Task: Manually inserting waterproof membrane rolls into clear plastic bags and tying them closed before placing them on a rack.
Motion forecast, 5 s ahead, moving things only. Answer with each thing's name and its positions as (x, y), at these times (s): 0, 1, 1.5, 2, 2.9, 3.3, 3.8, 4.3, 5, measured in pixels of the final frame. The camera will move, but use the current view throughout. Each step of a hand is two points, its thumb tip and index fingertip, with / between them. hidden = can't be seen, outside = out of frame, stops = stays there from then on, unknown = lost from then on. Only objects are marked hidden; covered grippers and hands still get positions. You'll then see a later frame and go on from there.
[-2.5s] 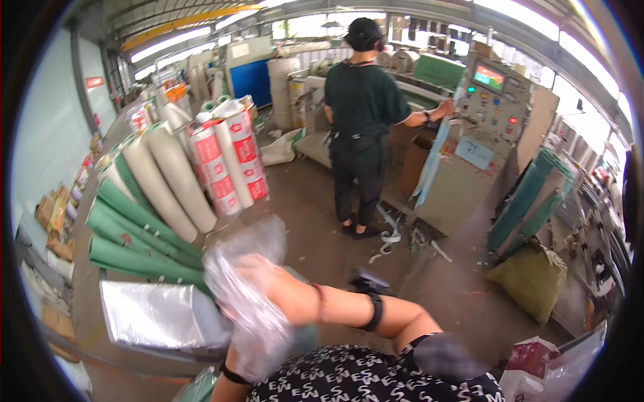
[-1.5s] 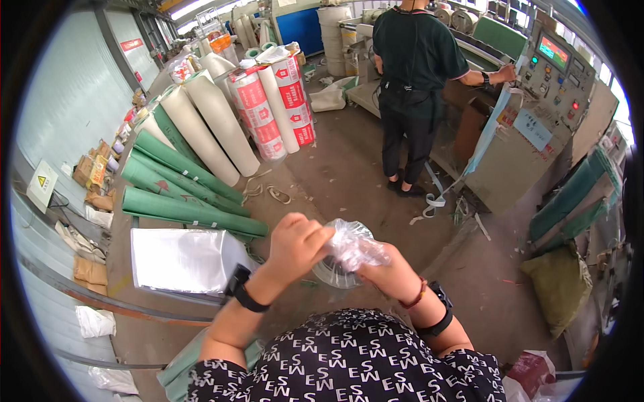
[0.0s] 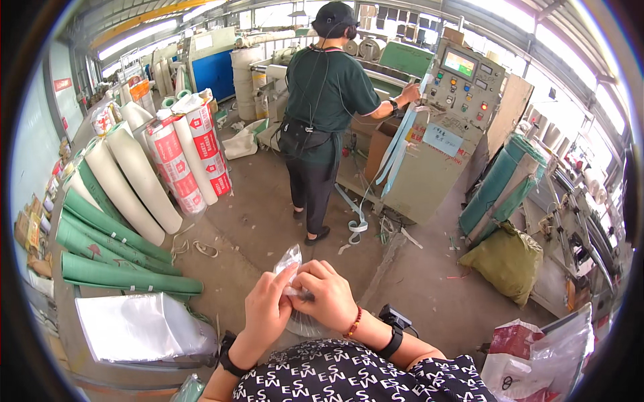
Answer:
green membrane roll in clear bag: (305, 314) (307, 304) (309, 306) (305, 306) (283, 344) (255, 345) (254, 316) (262, 331) outside
left hand: (283, 296)/(291, 266) (274, 292)/(267, 276) (275, 293)/(269, 283) (273, 314)/(266, 298) (230, 366)/(225, 365) (233, 370)/(228, 369) (245, 371)/(261, 357) (242, 395)/(232, 369) outside
right hand: (295, 298)/(300, 289) (293, 296)/(284, 281) (300, 294)/(285, 273) (289, 309)/(271, 291) (265, 378)/(242, 358) (266, 369)/(259, 356) (189, 337)/(190, 335) (380, 177)/(366, 180) (231, 371)/(224, 362)

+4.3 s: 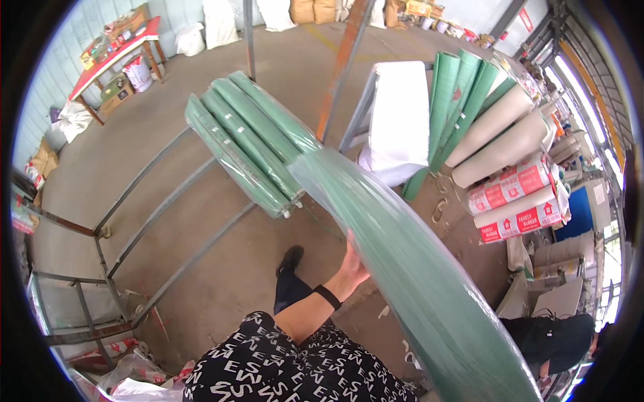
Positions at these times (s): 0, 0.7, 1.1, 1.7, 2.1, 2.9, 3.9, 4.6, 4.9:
green membrane roll in clear bag: (413, 276) (287, 136) (287, 112) (287, 112) (287, 112) (287, 112) (287, 112) (287, 112) hidden
clear plastic bag: hidden hidden hidden (363, 148) (378, 136) (403, 123) (430, 135) (434, 129) (434, 132)
left hand: (350, 229)/(376, 228) (254, 116)/(261, 123) (279, 230)/(278, 236) (303, 186)/(302, 191) (362, 146)/(359, 146) (417, 105)/(418, 115) (472, 161)/(472, 163) (478, 124)/(476, 126) (458, 64)/(454, 60)
right hand: (514, 398)/(514, 388) (369, 225)/(374, 218) (372, 193)/(369, 193) (386, 198)/(384, 198) (413, 189)/(413, 195) (443, 136)/(433, 135) (481, 184)/(482, 187) (491, 168)/(490, 165) (482, 189)/(470, 188)

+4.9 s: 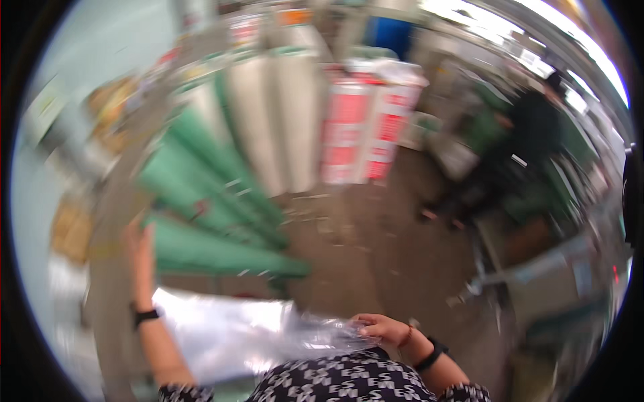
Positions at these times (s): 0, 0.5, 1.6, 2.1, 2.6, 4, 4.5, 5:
green membrane roll: (221, 253) (270, 262) (492, 393) (472, 371) (353, 336) (485, 377) hidden hidden
clear plastic bag: (257, 337) (468, 363) (464, 350) (460, 349) (343, 309) (472, 374) (498, 378) (495, 397)
left hand: (145, 238)/(139, 231) (244, 244)/(235, 224) (479, 353)/(479, 343) (449, 385)/(453, 380) (376, 348)/(372, 341) (455, 370)/(452, 373) unknown

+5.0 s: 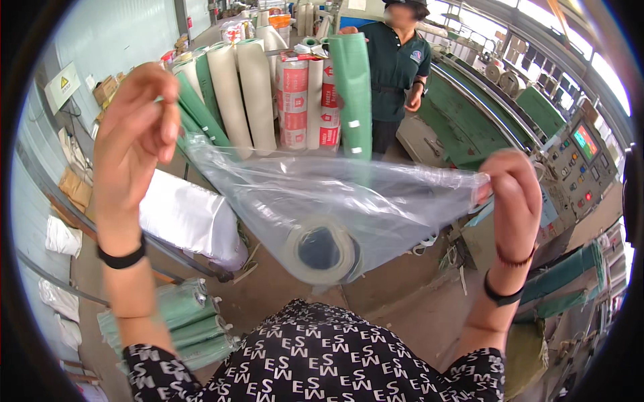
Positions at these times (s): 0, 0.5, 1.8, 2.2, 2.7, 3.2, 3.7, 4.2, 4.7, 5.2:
green membrane roll: (322, 251) (316, 232) (332, 225) (357, 255) (361, 279) (352, 279) (356, 291) (372, 298) stops
clear plastic bag: (327, 206) (325, 176) (336, 252) (364, 244) (360, 251) (359, 245) (361, 267) (375, 269) (382, 270) (381, 276)
left hand: (149, 106)/(168, 78) (322, 184)/(324, 172) (318, 245)/(315, 249) (341, 249)/(347, 240) (350, 268)/(357, 243) (350, 268)/(361, 229) (342, 253)/(349, 217) (364, 283)/(365, 268) (371, 286)/(372, 276) (372, 282)/(371, 265)
right hand: (468, 192)/(457, 177) (340, 199)/(343, 172) (345, 275)/(345, 263) (376, 254)/(371, 252) (363, 255)/(374, 237) (359, 269)/(366, 254) (367, 280)/(374, 271) (381, 283)/(385, 274) (386, 283)/(392, 273) (383, 286)/(391, 273)

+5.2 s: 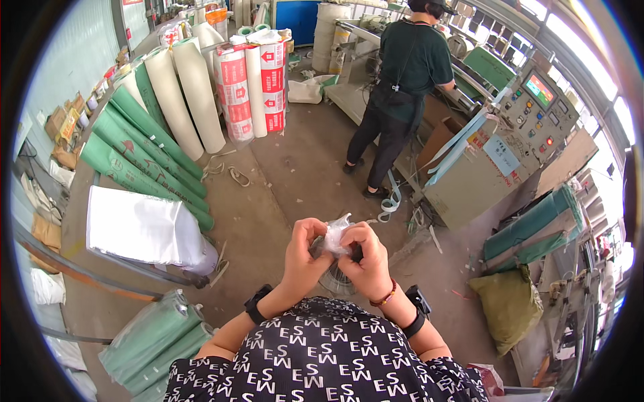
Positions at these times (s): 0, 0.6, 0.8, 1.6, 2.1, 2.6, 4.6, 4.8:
green membrane roll: (337, 269) (351, 270) (353, 277) (354, 276) (350, 275) (336, 277) (130, 323) (130, 323)
clear plastic bag: (337, 246) (350, 263) (355, 272) (354, 274) (354, 275) (339, 278) (130, 323) (130, 323)
left hand: (330, 255)/(325, 237) (342, 258)/(341, 243) (348, 259)/(350, 248) (360, 273)/(361, 258) (363, 278)/(360, 270) (322, 283)/(323, 236) (228, 338)/(234, 338) (220, 356)/(226, 358)
right hand: (340, 256)/(345, 242) (363, 266)/(356, 254) (370, 274)/(364, 267) (396, 269)/(378, 258) (383, 285)/(382, 282) (341, 281)/(325, 263) (215, 244)/(217, 246) (201, 248)/(199, 250)

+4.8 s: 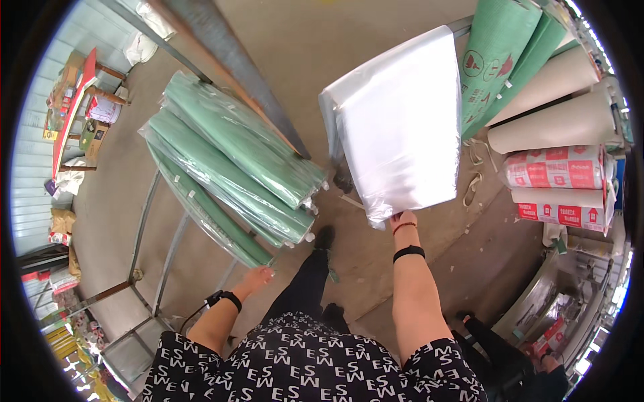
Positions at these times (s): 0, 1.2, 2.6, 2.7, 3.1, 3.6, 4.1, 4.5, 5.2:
clear plastic bag: (397, 131) (468, 217) (467, 260) (469, 262) (489, 251) (528, 206) (542, 185) (528, 240) (519, 389)
green membrane roll: (488, 60) (488, 60) (488, 60) (488, 60) (488, 60) (488, 60) (488, 60) (503, 84) (512, 328)
left hand: (270, 274)/(271, 276) (462, 311)/(478, 293) (471, 320)/(466, 317) (475, 319)/(470, 316) (500, 262)/(503, 270) (573, 225)/(568, 226) (570, 112)/(565, 117) (528, 30)/(512, 12) (511, 381)/(528, 373)
right hand: (402, 206)/(398, 204) (505, 278)/(475, 253) (467, 327)/(463, 317) (478, 324)/(473, 318) (529, 300)/(528, 301) (551, 248)/(542, 243) (554, 250)/(556, 247) (514, 373)/(522, 365) (526, 367)/(526, 353)

